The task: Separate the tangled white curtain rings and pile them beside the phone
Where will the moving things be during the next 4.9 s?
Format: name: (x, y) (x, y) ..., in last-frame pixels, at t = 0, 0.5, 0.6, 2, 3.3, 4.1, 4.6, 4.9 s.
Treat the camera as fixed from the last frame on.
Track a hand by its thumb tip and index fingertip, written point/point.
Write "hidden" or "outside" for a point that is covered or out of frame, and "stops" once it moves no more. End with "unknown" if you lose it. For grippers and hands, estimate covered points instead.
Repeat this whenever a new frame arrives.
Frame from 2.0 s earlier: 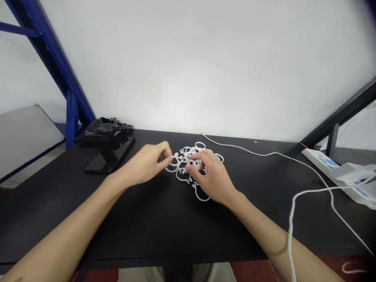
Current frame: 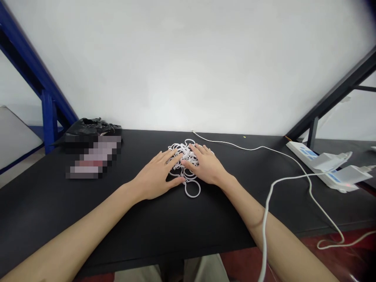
tangled bunch of white curtain rings: (183, 160) (190, 157) (191, 156) (188, 154) (190, 154) (190, 151) stops
white curtain ring: (192, 189) (192, 189) (192, 189) (189, 181) (191, 177) stops
left hand: (184, 179)/(183, 155) (178, 167)/(175, 151) (180, 172)/(180, 151) (193, 183)/(190, 161) (183, 145)/(178, 139) (180, 163)/(181, 158) (182, 162)/(183, 153) (182, 161)/(173, 163)
right hand: (182, 162)/(190, 145) (184, 159)/(187, 146) (184, 159)/(189, 145) (202, 152)/(205, 146) (205, 153)/(205, 149) (206, 152)/(204, 148) (203, 154)/(203, 147) (204, 153)/(204, 154)

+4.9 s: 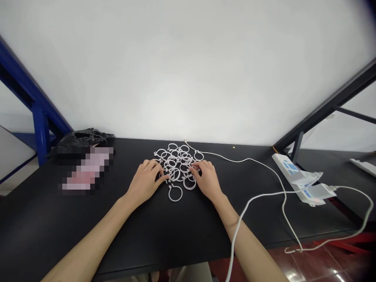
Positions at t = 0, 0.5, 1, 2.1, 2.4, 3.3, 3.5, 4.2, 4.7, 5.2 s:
white curtain ring: hidden hidden (154, 163) (165, 174) (166, 174) (146, 157) (141, 157) (123, 159) stops
left hand: (169, 174)/(161, 175) (168, 174)/(172, 167) (149, 166)/(155, 160) (168, 180)/(166, 186) (168, 178)/(169, 180) (152, 165)/(151, 164) (135, 163)/(137, 161) (160, 173)/(166, 173) (159, 171)/(160, 172) (165, 178)/(168, 179)
right hand: (191, 167)/(192, 166) (191, 168)/(190, 167) (192, 169)/(191, 168) (170, 174)/(167, 172) (171, 173)/(170, 170) (174, 170)/(175, 163) (175, 169)/(173, 167) (170, 179)/(168, 178) (174, 178)/(170, 179) (167, 177)/(167, 168)

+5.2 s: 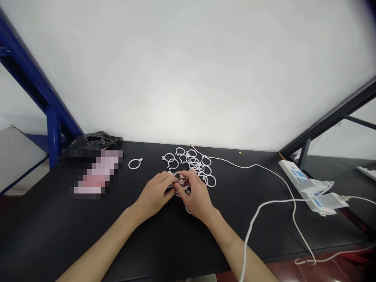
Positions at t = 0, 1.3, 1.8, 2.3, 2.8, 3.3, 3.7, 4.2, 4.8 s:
white curtain ring: (178, 179) (168, 168) (172, 175) (149, 164) (133, 168) stops
white curtain ring: hidden hidden hidden (174, 176) (174, 177) (174, 178) (173, 177) (174, 178) (137, 163)
left hand: (175, 185)/(178, 185) (168, 168)/(168, 169) (173, 177)/(172, 166) (155, 166)/(150, 158) (165, 177)/(170, 173) (173, 178)/(177, 175) (171, 176)/(176, 179) (174, 184)/(176, 176) (139, 166)/(139, 159)
right hand: (178, 184)/(177, 174) (188, 173)/(183, 176) (189, 172)/(188, 170) (170, 186)/(171, 177) (175, 184)/(172, 182) (179, 179)/(181, 179) (177, 180)/(174, 179) (180, 178)/(178, 176) (164, 180)/(163, 179)

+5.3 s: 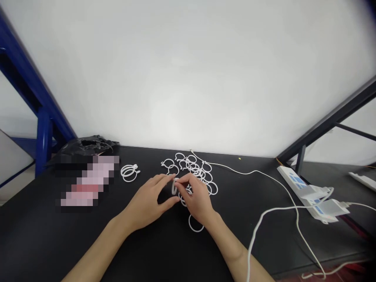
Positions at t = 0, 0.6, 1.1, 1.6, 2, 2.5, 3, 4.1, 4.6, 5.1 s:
white curtain ring: (175, 187) (173, 192) (142, 172) (137, 186) stops
white curtain ring: (173, 170) (173, 170) (173, 170) (167, 179) (167, 189) (157, 178) (141, 175) stops
white curtain ring: (169, 163) (169, 163) (169, 163) (169, 163) (169, 163) (169, 163) (169, 163) (176, 181) (180, 183) (165, 182)
left hand: (174, 193)/(174, 175) (173, 196)/(177, 185) (144, 174)/(144, 163) (164, 185)/(167, 167) (172, 196)/(174, 177) (164, 180)/(163, 169) (148, 176)/(140, 163) (152, 176)/(147, 161) (151, 176)/(147, 164) (168, 186)/(166, 173)
right hand: (177, 183)/(177, 184) (174, 188)/(173, 192) (175, 180)/(172, 175) (167, 178)/(163, 176) (173, 187)/(170, 186) (177, 183)/(177, 174) (179, 183)/(177, 181) (182, 179)/(181, 175) (186, 180)/(183, 182) (175, 188)/(177, 179)

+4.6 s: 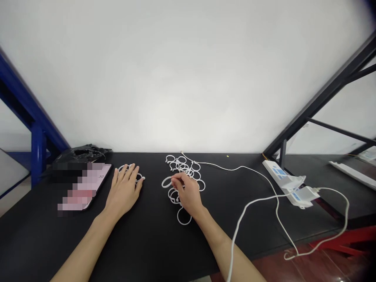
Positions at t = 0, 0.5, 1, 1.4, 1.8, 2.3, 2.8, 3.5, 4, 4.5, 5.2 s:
white curtain ring: (167, 182) (155, 182) (134, 172) (134, 169) stops
white curtain ring: hidden hidden hidden (164, 196) (168, 198) (168, 204) (165, 186) (165, 189) (165, 190) (163, 190) (137, 179)
white curtain ring: hidden hidden hidden (169, 187) (169, 187) (166, 192) (153, 185) hidden hidden hidden hidden
white curtain ring: hidden hidden hidden hidden hidden hidden hidden (174, 196) (174, 196) (174, 196) (164, 190)
left hand: (142, 178)/(139, 167) (158, 186)/(157, 174) (136, 173)/(132, 162) (160, 187)/(161, 179) (163, 192)/(166, 182) (164, 196)/(169, 197) (147, 185)/(150, 178) (165, 191)/(164, 175) (167, 195)/(167, 183) (164, 192)/(165, 182) (137, 184)/(139, 170)
right hand: (174, 179)/(171, 180) (164, 187)/(166, 179) (166, 191)/(165, 189) (169, 182)/(164, 180) (170, 180)/(166, 177) (166, 184)/(169, 185) (167, 184)/(163, 183) (168, 181)/(169, 182) (167, 183)/(168, 186) (168, 183)/(166, 182) (159, 199)/(161, 187)

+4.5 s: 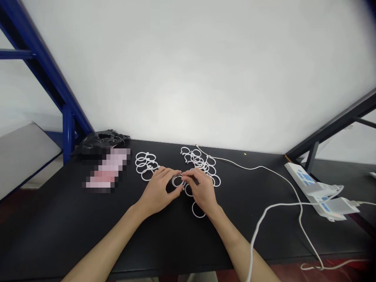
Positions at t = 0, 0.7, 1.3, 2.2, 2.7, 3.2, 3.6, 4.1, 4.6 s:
white curtain ring: (177, 181) (153, 168) (158, 171) hidden hidden (155, 174) stops
white curtain ring: (190, 190) (179, 181) (180, 176) (174, 179) (176, 183) (141, 173) (136, 176) (134, 179) (134, 179)
left hand: (180, 184)/(181, 174) (154, 172)/(156, 160) (159, 174)/(158, 161) (175, 183)/(178, 171) (180, 186)/(182, 174) (142, 177)/(143, 163) (136, 182)/(138, 170) (145, 198)/(152, 190) (156, 203)/(158, 194)
right hand: (184, 176)/(182, 174) (174, 190)/(177, 178) (181, 181)/(180, 182) (182, 181)/(174, 179) (182, 178)/(181, 181) (191, 173)/(189, 175) (196, 194)/(195, 194) (195, 213)/(194, 213) (195, 210)/(195, 213)

